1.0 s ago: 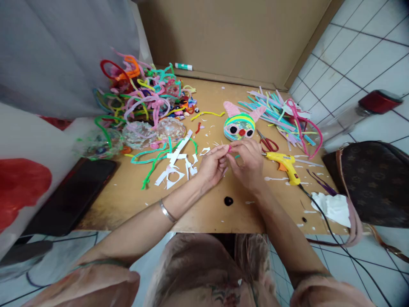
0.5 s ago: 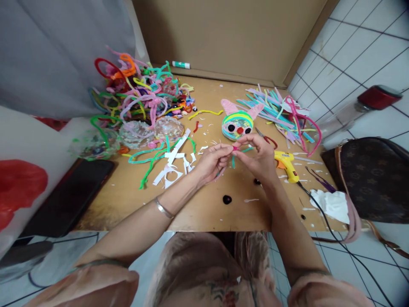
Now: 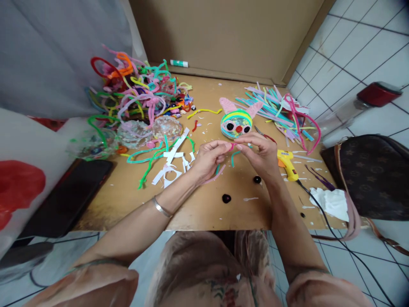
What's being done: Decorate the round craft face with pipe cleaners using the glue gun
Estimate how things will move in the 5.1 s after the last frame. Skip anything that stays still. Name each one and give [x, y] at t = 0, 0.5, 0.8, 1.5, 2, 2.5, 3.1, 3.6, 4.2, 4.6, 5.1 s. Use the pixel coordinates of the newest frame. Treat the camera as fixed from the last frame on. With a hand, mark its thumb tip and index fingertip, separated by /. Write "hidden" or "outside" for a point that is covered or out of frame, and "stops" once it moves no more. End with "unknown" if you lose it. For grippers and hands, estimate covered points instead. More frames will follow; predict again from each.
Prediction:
small pink pipe cleaner piece: [233, 147] [231, 147] [228, 146] [229, 145] [226, 143] [228, 148] [217, 137] [222, 141] stops
red-handled scissors: [268, 138] [268, 138] [275, 131] [283, 121] [239, 152] [240, 154] [245, 151] [250, 155] [260, 133] [261, 140] [261, 140]
yellow glue gun: [286, 162] [286, 162] [286, 162] [286, 162] [286, 162] [286, 162] [286, 162] [286, 162] [286, 162] [285, 155] [300, 149]
left hand: [235, 146]/[230, 149] [233, 145]/[227, 149] [231, 145]/[225, 148] [230, 143]/[224, 147] [227, 139]/[223, 143] [230, 146]/[228, 148] [221, 134]/[215, 139] [228, 138]/[220, 144] [226, 138]/[219, 145] [228, 141]/[220, 146] [229, 142]/[221, 146]
right hand: [236, 145]/[233, 144] [235, 145]/[232, 151] [259, 134]/[253, 134] [278, 122]/[279, 119] [232, 157]/[234, 145] [237, 157]/[233, 147] [241, 156]/[241, 148] [248, 155]/[250, 159] [258, 133]/[261, 136] [279, 161]/[289, 155] [296, 159]/[302, 146]

